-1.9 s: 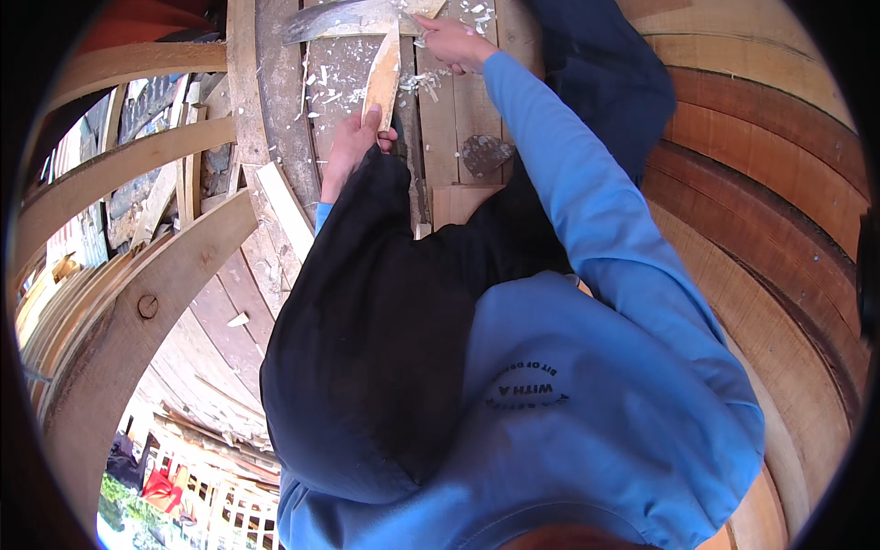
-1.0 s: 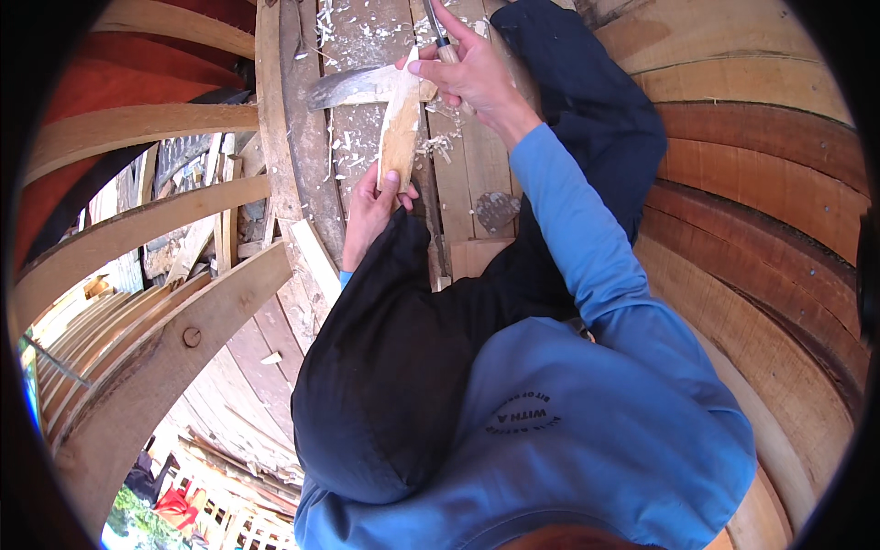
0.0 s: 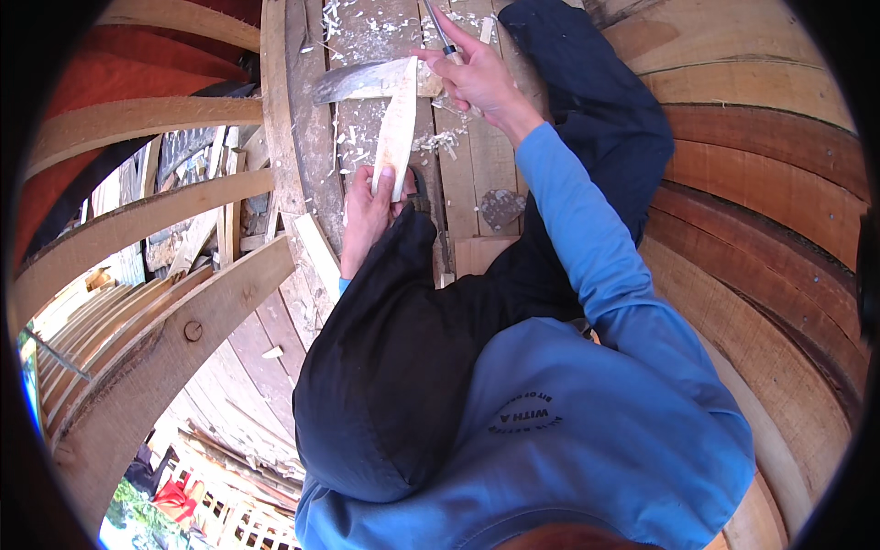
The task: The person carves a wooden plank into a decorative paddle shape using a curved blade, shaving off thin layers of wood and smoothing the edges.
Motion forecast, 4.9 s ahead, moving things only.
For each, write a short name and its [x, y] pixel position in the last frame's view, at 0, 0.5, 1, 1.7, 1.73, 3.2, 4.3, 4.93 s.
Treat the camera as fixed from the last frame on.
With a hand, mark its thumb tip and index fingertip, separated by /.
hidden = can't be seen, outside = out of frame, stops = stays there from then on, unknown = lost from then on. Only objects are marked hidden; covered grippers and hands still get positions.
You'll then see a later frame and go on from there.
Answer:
pale carved wooden paddle: [396, 137] [405, 136] [405, 142] [407, 140] stops
curved carving knife with wooden handle: [443, 36] [425, 81] [426, 90] [425, 89] [426, 89] [427, 88] stops
left hand: [386, 167]/[394, 172] [402, 150]/[410, 165] [406, 151]/[413, 164] stops
right hand: [431, 63]/[436, 16] [451, 97]/[436, 80] [459, 108]/[440, 87] [443, 98]/[447, 96] [442, 98]/[447, 96] [447, 102]/[443, 90] stops

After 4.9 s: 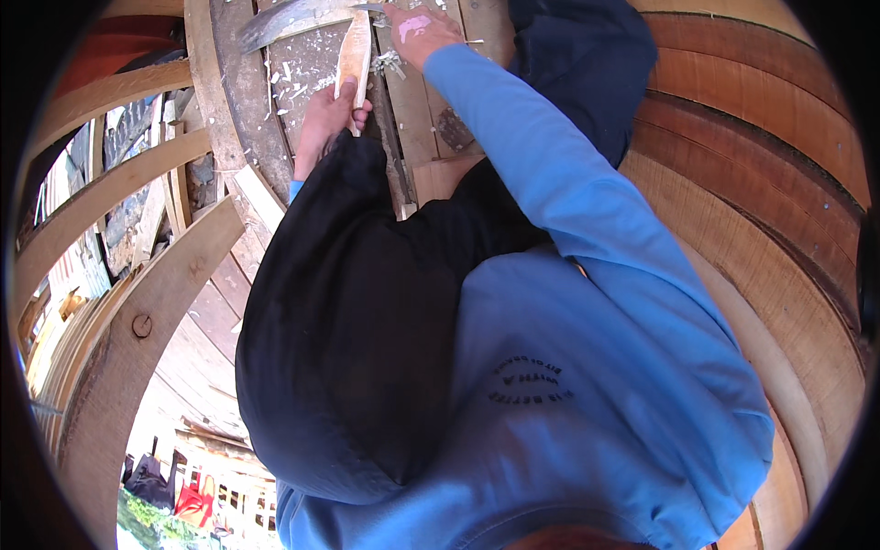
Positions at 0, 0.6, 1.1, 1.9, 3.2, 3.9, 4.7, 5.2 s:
pale carved wooden paddle: [353, 65] [356, 61] [338, 67] [340, 67] [342, 70] [329, 34] [318, 40] [349, 46]
curved carving knife with wooden handle: [374, 8] [385, 1] [352, 9] [355, 12] [364, 13] outside outside [360, 1]
left hand: [354, 78]/[362, 93] [352, 77]/[363, 92] [339, 80]/[351, 92] [343, 80]/[355, 94] [340, 84]/[353, 100] [325, 76]/[347, 71] [317, 77]/[347, 88] [349, 67]/[352, 99]
right hand: [397, 25]/[391, 11] [397, 19]/[395, 14] [385, 21]/[364, 8] [367, 18]/[373, 14] [381, 24]/[375, 12] outside outside [394, 11]/outside

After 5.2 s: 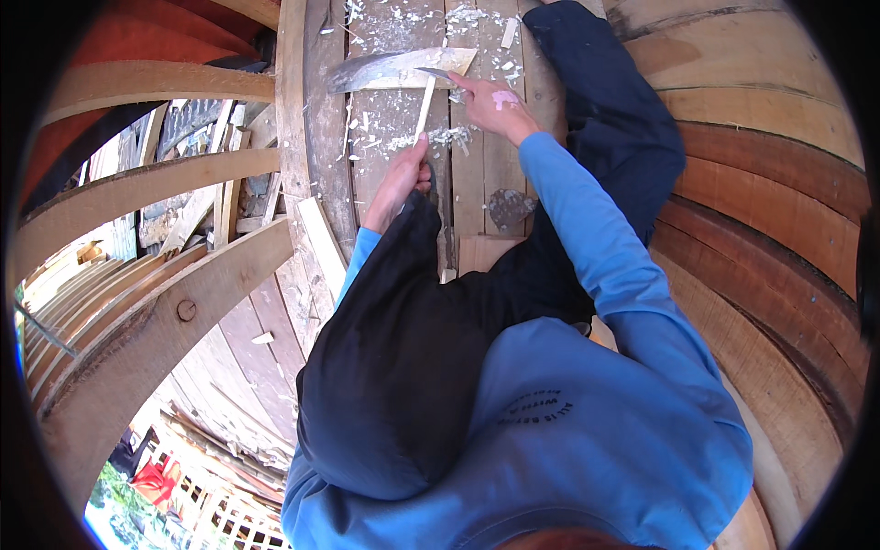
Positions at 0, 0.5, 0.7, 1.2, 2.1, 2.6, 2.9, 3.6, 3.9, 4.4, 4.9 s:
pale carved wooden paddle: [424, 114] [421, 118] [421, 117] [421, 115] [419, 115] [420, 115] [418, 134] [419, 123] [420, 118] stops
right hand: [468, 90]/[448, 72] [473, 103]/[456, 85] [468, 95]/[461, 88] [464, 86]/[456, 74] [459, 91]/[461, 87] [455, 95]/[457, 88] [466, 102]/[452, 81] [467, 105]/[445, 81] [459, 102]/[449, 84] [462, 101]/[461, 95] [456, 94]/[461, 90]

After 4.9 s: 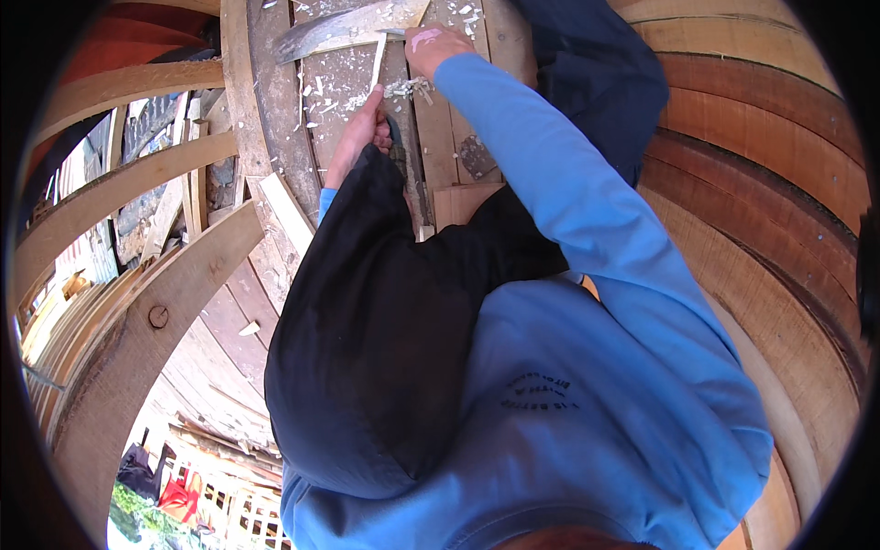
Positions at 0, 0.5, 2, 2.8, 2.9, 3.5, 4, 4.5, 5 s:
pale carved wooden paddle: [375, 67] [377, 70] [372, 70] [359, 78] [358, 78] [367, 75] [297, 65] [292, 43] [319, 43]
curved carving knife with wooden handle: [395, 32] [397, 36] [389, 35] outside outside outside [453, 4] [469, 26] outside
left hand: [380, 85]/[371, 121] [381, 85]/[372, 122] [374, 85]/[375, 119] [329, 81]/[395, 98] [330, 82]/[395, 99] [339, 81]/[396, 100] [305, 68]/[308, 61] [305, 57]/[303, 48] [328, 74]/[316, 64]
right hand: [416, 42]/[422, 40] [426, 52]/[426, 45] [415, 45]/[419, 39] [369, 5]/outside [370, 4]/outside outside [453, 29]/[453, 24] [463, 43]/[468, 20] [406, 4]/outside

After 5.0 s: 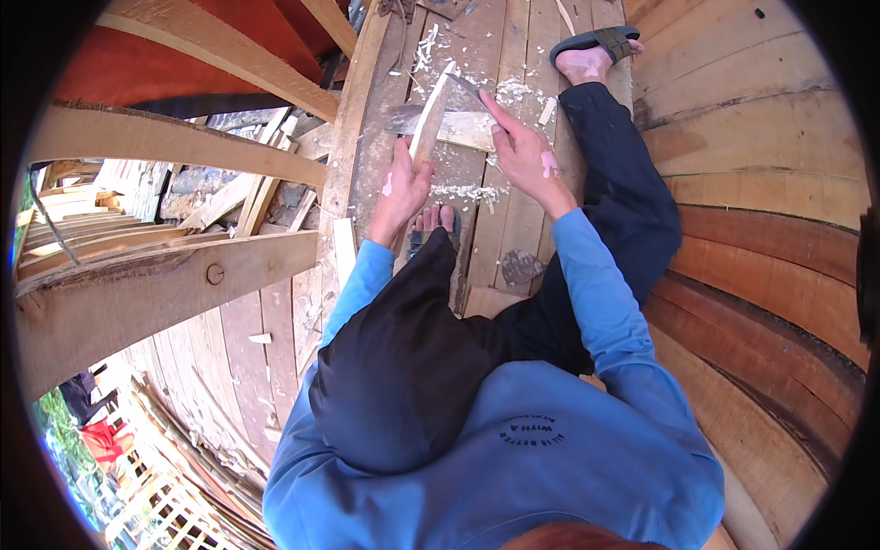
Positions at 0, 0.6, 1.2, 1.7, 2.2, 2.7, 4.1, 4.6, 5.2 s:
pale carved wooden paddle: [426, 131] [437, 135] [442, 142] [445, 142] [448, 170] [456, 187] [455, 178] stops
curved carving knife with wooden handle: [469, 87] [464, 90] [470, 95] [520, 88] [477, 139] [467, 158] [464, 148] [469, 164] [473, 147]
left hand: [425, 159]/[418, 146] [437, 164]/[430, 159] [442, 172]/[439, 166] [452, 161]/[469, 160] [451, 174]/[455, 179] [460, 191]/[464, 198] [452, 186]/[458, 200] [453, 190]/[459, 199] [454, 194]/[458, 202]
right hand: [501, 127]/[489, 92] [500, 128]/[479, 94] [504, 129]/[486, 98] [530, 129]/[528, 98] [508, 165]/[493, 137] [498, 180]/[481, 158] [489, 168]/[474, 148] [505, 173]/[486, 155] [505, 170]/[484, 150]

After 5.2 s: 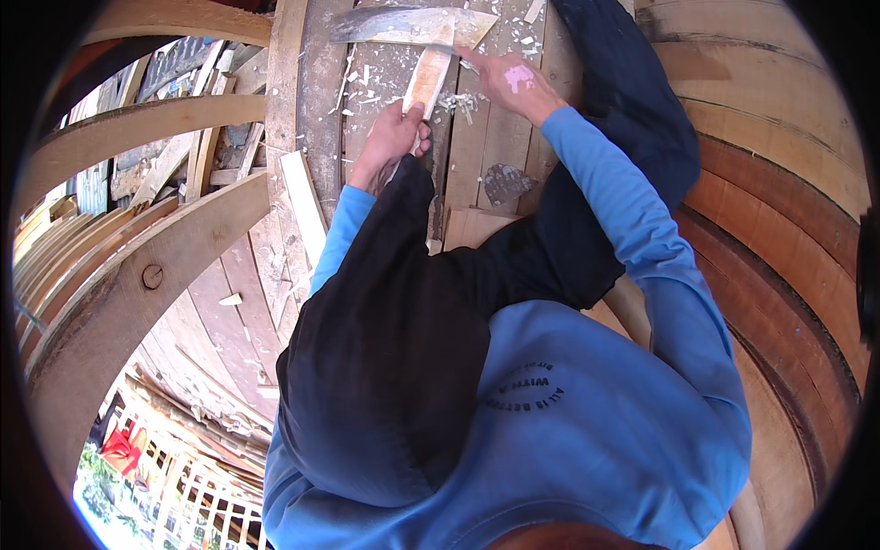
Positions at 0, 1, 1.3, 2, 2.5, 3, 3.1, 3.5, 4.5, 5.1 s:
curved carving knife with wooden handle: [444, 49] [431, 49] [474, 27] [432, 42] [435, 38] [441, 28] [425, 50] [438, 39] [456, 26] [409, 74]
right hand: [485, 75]/[458, 53] [472, 77]/[435, 53] [486, 58]/[460, 34] [474, 71]/[445, 48] [475, 74]/[442, 50] [475, 62]/[450, 37] [476, 73]/[450, 49] [478, 75]/[447, 50] [482, 59]/[458, 34] [464, 78]/[433, 55]

